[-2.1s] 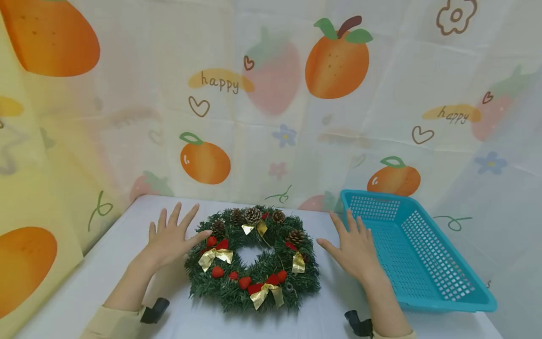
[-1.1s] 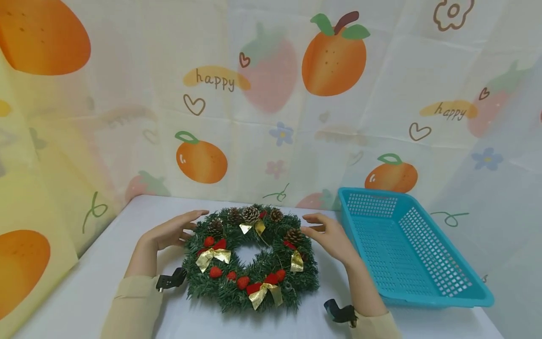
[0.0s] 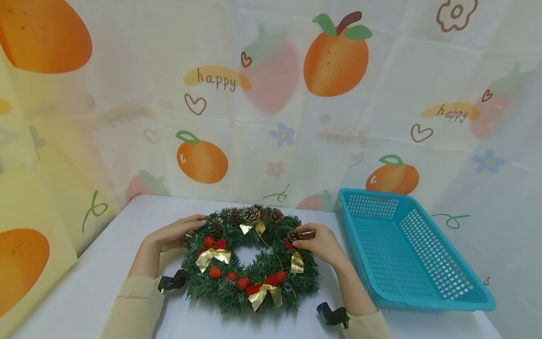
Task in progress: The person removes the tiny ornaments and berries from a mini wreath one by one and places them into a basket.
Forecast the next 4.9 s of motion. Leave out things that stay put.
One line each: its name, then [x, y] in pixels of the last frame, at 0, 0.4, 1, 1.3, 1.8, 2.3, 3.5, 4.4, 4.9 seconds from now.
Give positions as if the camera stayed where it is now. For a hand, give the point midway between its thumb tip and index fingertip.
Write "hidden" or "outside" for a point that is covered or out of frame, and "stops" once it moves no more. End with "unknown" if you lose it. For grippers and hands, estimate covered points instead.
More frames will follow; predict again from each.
small brown pine cone: [293, 236] [293, 235] [296, 230] [300, 228] [306, 221] [320, 214] [358, 207] [375, 210] [374, 219]
right hand: [288, 236] [289, 235] [292, 229] [295, 227] [302, 221] [316, 214] [355, 205] [373, 209] [373, 217]

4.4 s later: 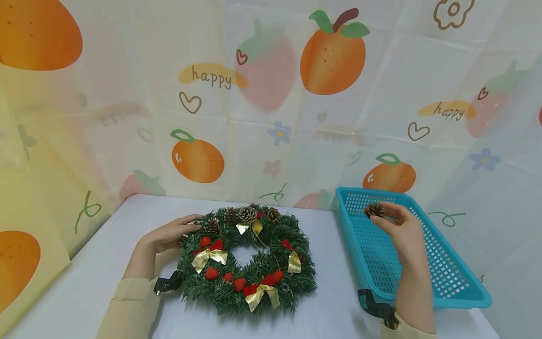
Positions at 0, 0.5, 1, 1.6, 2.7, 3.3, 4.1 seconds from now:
small brown pine cone: [373, 211] [372, 219] [373, 227] [402, 244] stops
right hand: [370, 208] [370, 216] [372, 223] [372, 225] [367, 222] [356, 215] [326, 207]

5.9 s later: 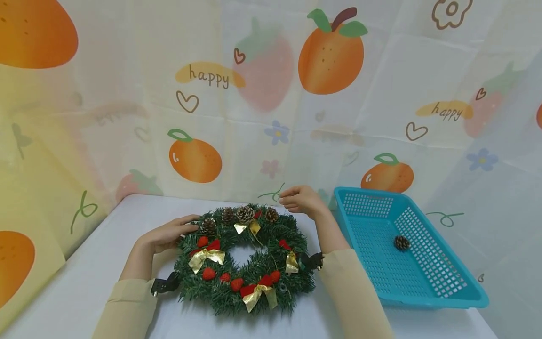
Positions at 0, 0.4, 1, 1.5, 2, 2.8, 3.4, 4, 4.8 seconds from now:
small brown pine cone: [271, 215] [271, 215] [272, 215] [271, 215] [272, 214] [278, 206] [288, 200] [302, 194] [328, 190]

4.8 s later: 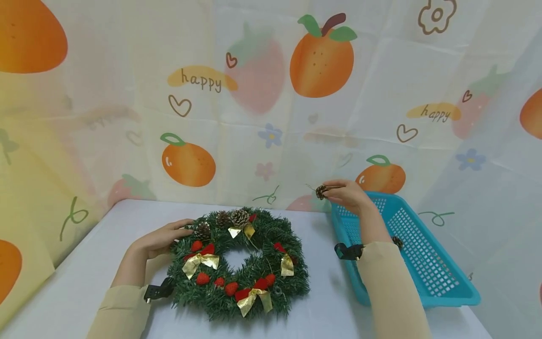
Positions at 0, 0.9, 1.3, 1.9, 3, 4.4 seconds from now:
small brown pine cone: [322, 192] [347, 198] [357, 202] [366, 213] [374, 215] [353, 220]
right hand: [317, 188] [344, 193] [354, 196] [363, 207] [371, 209] [373, 199]

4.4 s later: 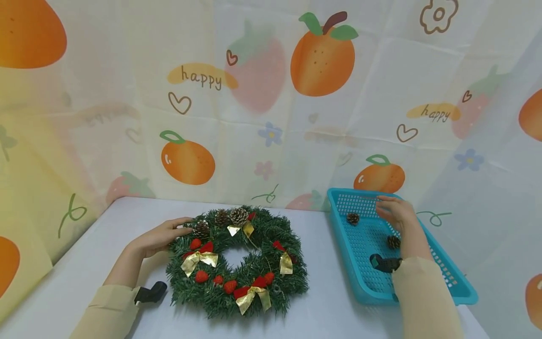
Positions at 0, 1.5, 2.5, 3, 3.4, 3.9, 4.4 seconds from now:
right hand: [372, 198] [333, 175] [296, 181] [278, 184] unknown

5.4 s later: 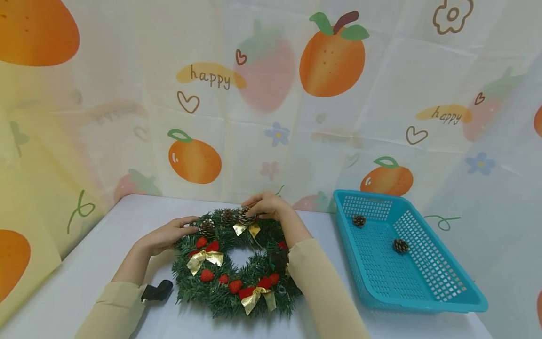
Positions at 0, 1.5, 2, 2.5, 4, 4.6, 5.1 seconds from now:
white-tipped pine cone: [246, 216] [251, 208] [257, 201] [268, 195] [358, 192] [378, 205] [384, 213]
right hand: [238, 209] [245, 200] [252, 194] [262, 187] [354, 185] [373, 197] [380, 205]

